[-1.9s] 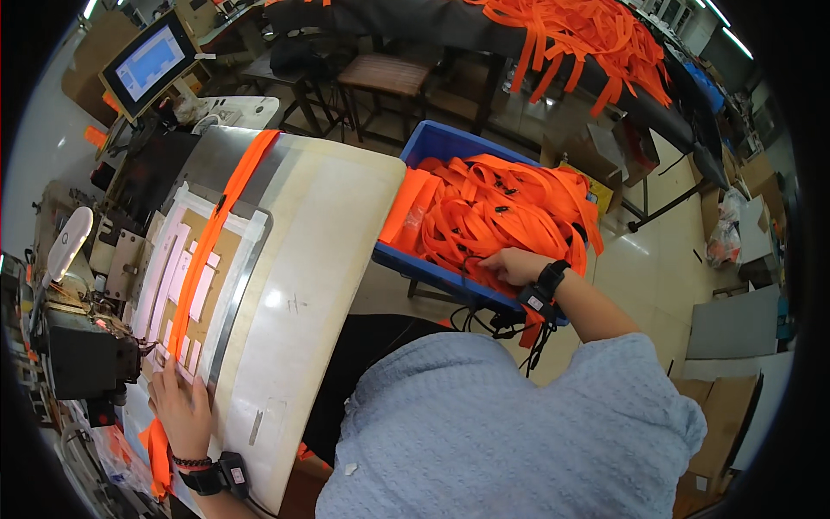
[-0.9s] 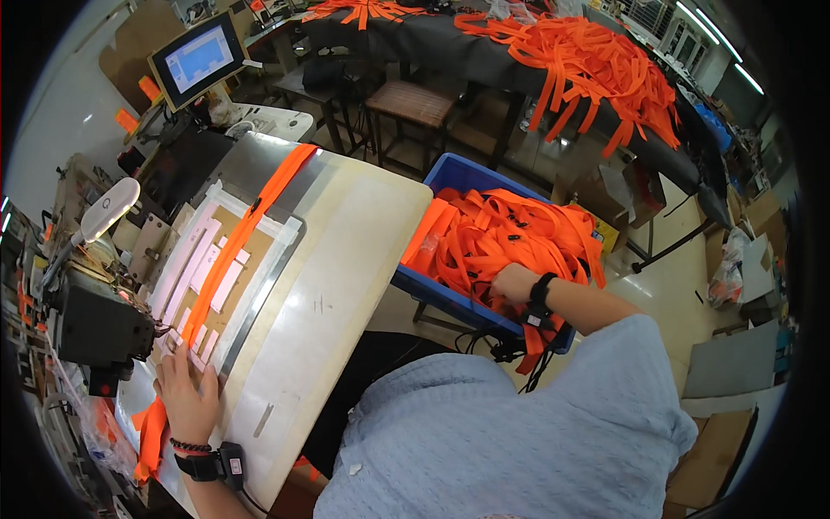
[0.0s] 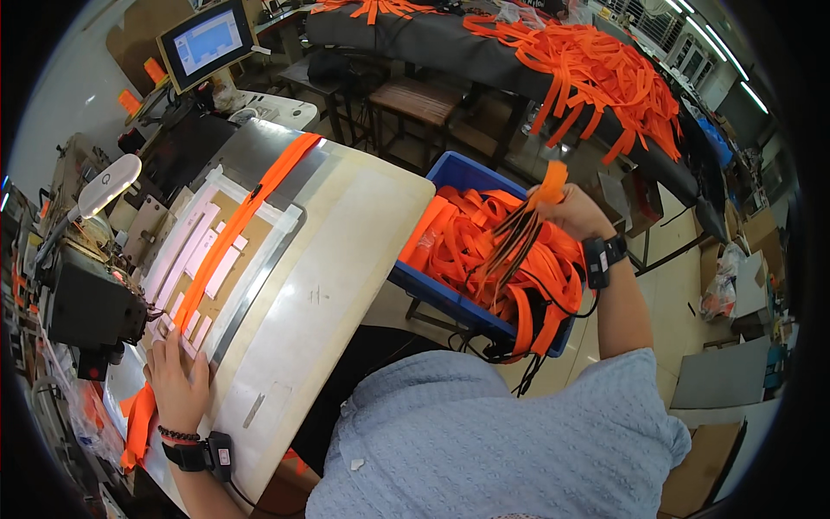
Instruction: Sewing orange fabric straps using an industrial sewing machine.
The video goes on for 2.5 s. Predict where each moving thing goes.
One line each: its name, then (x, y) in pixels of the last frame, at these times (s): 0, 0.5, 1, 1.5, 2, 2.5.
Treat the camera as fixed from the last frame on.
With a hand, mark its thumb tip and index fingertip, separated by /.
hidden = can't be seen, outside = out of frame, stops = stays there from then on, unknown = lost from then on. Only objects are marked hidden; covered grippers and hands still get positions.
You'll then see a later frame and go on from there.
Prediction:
bundle of short light-orange strips: (529, 218) (490, 196) (471, 235) stops
right hand: (538, 207)/(531, 198) (488, 219)/(479, 208) (517, 239)/(516, 234) (488, 280)/(493, 279) (507, 258)/(510, 268) (492, 262)/(492, 263)

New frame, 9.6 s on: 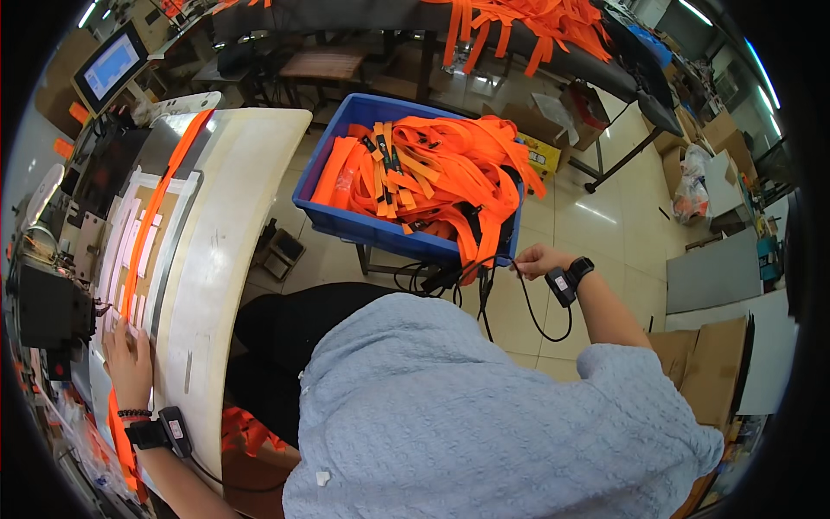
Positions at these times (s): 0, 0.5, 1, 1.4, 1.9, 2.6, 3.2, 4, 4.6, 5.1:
short light-orange strip: hidden hidden hidden hidden (381, 141) (375, 145) (122, 263) (122, 261) (126, 255) (131, 252)
left hand: (137, 335)/(121, 318) (138, 340)/(122, 323) (135, 342)/(119, 323) (141, 339)/(125, 321) (150, 346)/(127, 324) (154, 350)/(128, 327) (160, 334)/(132, 319) (163, 333)/(131, 320) (164, 335)/(132, 321) (161, 342)/(129, 322)
right hand: (519, 271)/(512, 269) (661, 191)/(658, 191) (595, 165)/(599, 163) (499, 76)/(496, 80) (392, 145)/(381, 141) (377, 136)/(376, 133) (134, 253)/(139, 249) (133, 298)/(132, 295) (140, 299)/(131, 293) (140, 300)/(135, 294)

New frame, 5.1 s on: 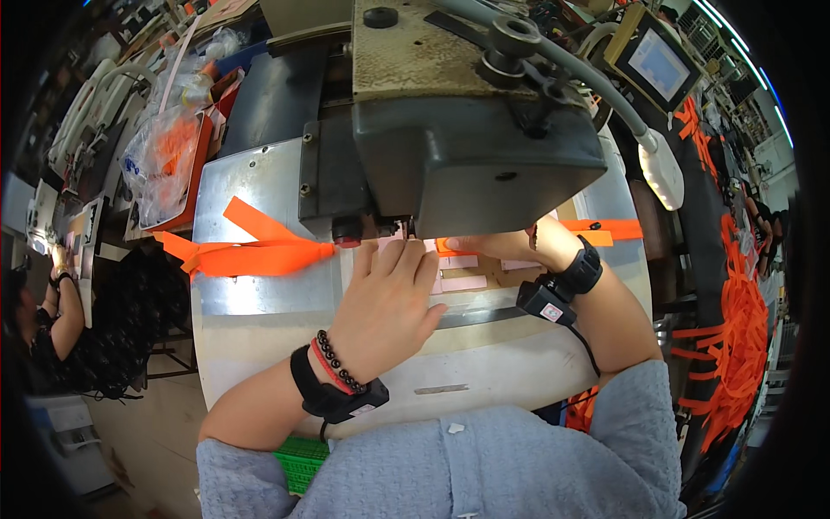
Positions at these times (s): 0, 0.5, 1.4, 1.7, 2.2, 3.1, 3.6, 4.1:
short light-orange strip: (529, 241) (527, 238) (546, 236) stops
left hand: (437, 311)/(435, 252) (445, 313)/(441, 251) (435, 299)/(436, 255) (431, 299)/(435, 254) (424, 295)/(432, 253) (404, 283)/(415, 247) stops
right hand: (456, 242)/(453, 220) (450, 242)/(448, 219) (605, 258)/(610, 232) outside outside (596, 327)/(604, 325) stops

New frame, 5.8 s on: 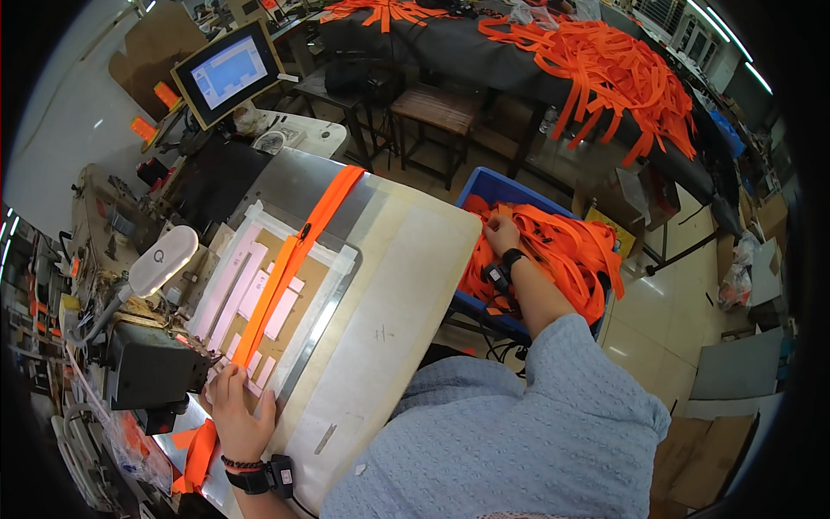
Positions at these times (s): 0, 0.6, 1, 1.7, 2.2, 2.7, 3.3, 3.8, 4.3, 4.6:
orange fabric strap piece: (494, 219) (493, 188) (322, 217) (271, 328) (268, 333) (271, 329) (277, 328) (273, 330) (254, 345) (252, 345)
right hand: (484, 228)/(488, 225) (523, 171)/(521, 170) (300, 210)/(314, 212) (247, 345)/(246, 333) (248, 342)/(237, 332) (252, 342)/(239, 335) (260, 335)/(236, 326) (257, 338)/(242, 330) (264, 344)/(255, 340) (260, 343)/(257, 340)

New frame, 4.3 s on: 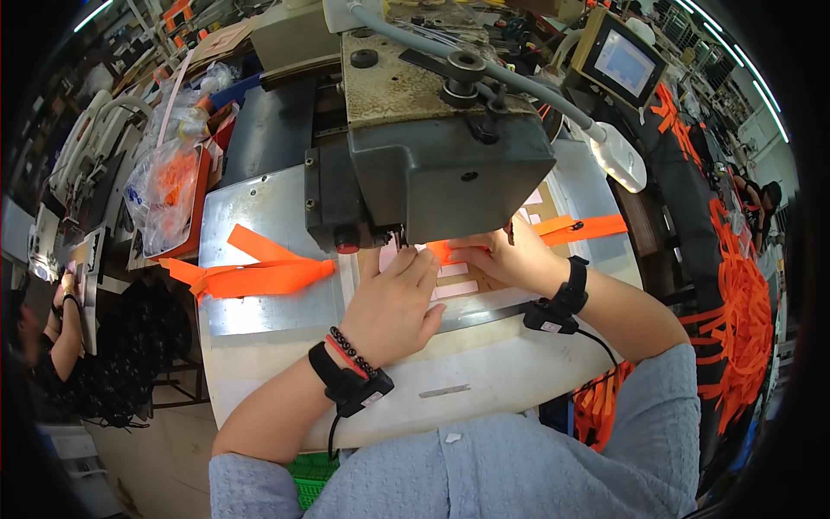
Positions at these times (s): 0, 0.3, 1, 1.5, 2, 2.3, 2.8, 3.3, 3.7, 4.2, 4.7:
long orange strap with black buckle: (547, 234) (548, 231) (546, 233) (542, 222) (543, 216) (513, 213) (514, 214) (505, 317) (476, 331) (383, 340) (199, 310)
short light-orange strip: (545, 228) (547, 229) (546, 230) (539, 217) (542, 211) (491, 218) (494, 289) (491, 370) (401, 359) (252, 324) hidden
orange fabric strap piece: (454, 252) (453, 250) (454, 250) (462, 236) (455, 235) (468, 222) (463, 230) (455, 312) (420, 309) (268, 285) (251, 274)
left hand: (436, 309)/(436, 263) (435, 302)/(432, 259) (430, 295)/(431, 258) (420, 284)/(423, 245) (429, 288)/(430, 244) outside unknown
right hand: (461, 259)/(455, 248) (457, 255)/(456, 249) (457, 251)/(455, 246) (456, 241)/(448, 224) (460, 241)/(450, 217) (496, 238)/(485, 211) (499, 253)/(468, 216) (444, 328)/(443, 298) (471, 275)/(433, 230) (502, 276)/(458, 245) (588, 281)/(577, 248)

